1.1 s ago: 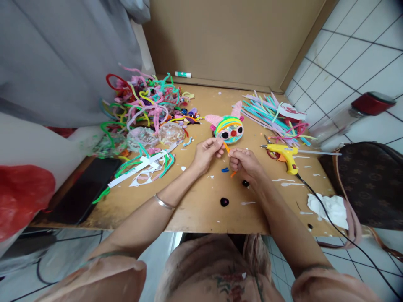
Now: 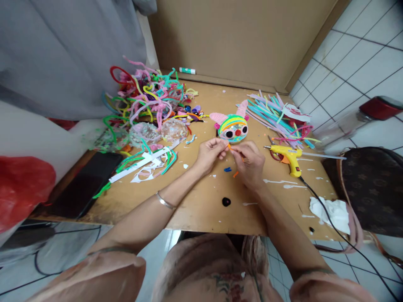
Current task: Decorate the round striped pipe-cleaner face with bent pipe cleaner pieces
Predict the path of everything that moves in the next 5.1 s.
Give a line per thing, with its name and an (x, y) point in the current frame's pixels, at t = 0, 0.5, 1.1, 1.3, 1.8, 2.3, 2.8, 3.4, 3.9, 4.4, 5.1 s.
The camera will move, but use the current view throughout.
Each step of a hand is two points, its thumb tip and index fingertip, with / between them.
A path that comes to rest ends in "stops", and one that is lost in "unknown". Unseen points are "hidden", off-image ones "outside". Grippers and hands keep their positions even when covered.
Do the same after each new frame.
left hand: (232, 142)/(226, 147) (233, 144)/(229, 145) (235, 149)/(231, 148) (235, 149)/(231, 149) (233, 151)/(232, 151) (231, 151)/(230, 151) (231, 151)/(230, 151) (233, 150)/(234, 148) stops

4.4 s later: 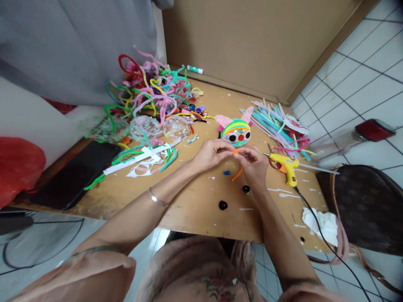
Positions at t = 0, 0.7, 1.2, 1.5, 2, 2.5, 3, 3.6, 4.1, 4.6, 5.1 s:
short orange pipe cleaner piece: (236, 152) (236, 152) (237, 151) (234, 151) (225, 144) (227, 140) (227, 139) (230, 138) stops
left hand: (233, 154)/(236, 154) (233, 153)/(236, 154) (237, 154)/(233, 152) (237, 156)/(233, 157) (222, 144)/(222, 148) (223, 140)/(223, 143) (225, 141)/(225, 144) (229, 140)/(226, 128) stops
right hand: (234, 153)/(235, 153) (234, 152)/(235, 154) (235, 152)/(236, 151) (233, 152)/(234, 152) (241, 145)/(239, 138) (234, 143)/(229, 134) (229, 140)/(229, 138) (232, 139)/(230, 138) stops

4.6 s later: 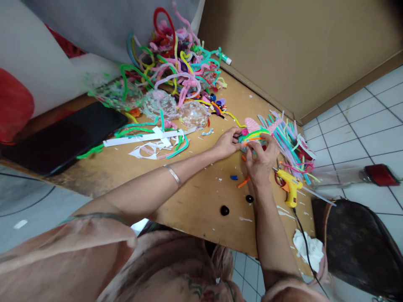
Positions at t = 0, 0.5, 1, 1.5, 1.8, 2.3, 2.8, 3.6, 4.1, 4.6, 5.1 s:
right hand: (249, 147)/(247, 144) (250, 148)/(248, 144) (249, 148)/(247, 143) (252, 148)/(251, 143) (253, 148)/(251, 147) (252, 150)/(248, 145) (251, 148)/(247, 144) (254, 146)/(257, 144) (252, 146)/(259, 135) (253, 147)/(260, 138) (252, 148)/(254, 146)

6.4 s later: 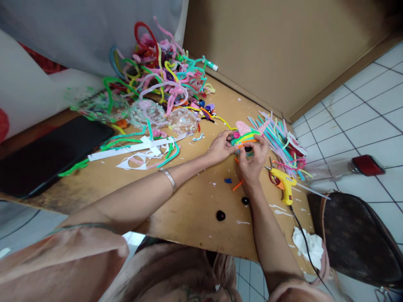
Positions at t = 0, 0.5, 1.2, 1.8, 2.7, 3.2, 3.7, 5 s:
left hand: (241, 149)/(237, 135) (239, 149)/(236, 136) (244, 151)/(241, 149) (246, 150)/(240, 153) (239, 147)/(236, 149) (239, 147)/(236, 147) (239, 148)/(237, 148) (239, 148)/(231, 137)
right hand: (243, 148)/(243, 147) (241, 149)/(240, 144) (245, 147)/(245, 147) (244, 149)/(242, 151) (253, 148)/(251, 145) (243, 150)/(246, 140) (239, 149)/(241, 143) (240, 150)/(238, 146)

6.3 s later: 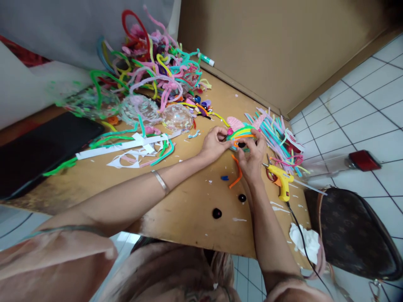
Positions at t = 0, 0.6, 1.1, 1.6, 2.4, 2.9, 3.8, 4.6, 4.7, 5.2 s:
left hand: (235, 143)/(226, 136) (233, 144)/(233, 146) (231, 146)/(233, 148) (231, 145)/(232, 147) (231, 144)/(231, 144) (234, 143)/(225, 139) (232, 144)/(233, 145) stops

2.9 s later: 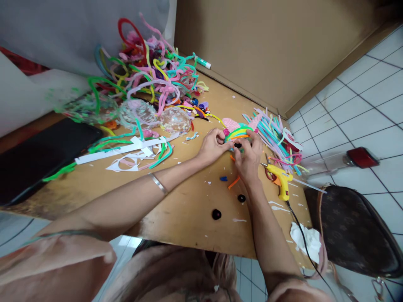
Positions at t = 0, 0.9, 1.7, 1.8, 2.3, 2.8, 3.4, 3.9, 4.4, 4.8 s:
left hand: (232, 143)/(223, 140) (231, 145)/(231, 145) (231, 144)/(231, 146) (231, 144)/(231, 146) (231, 144)/(232, 144) (223, 137)/(216, 131) (233, 140)/(224, 127) (236, 141)/(229, 132) stops

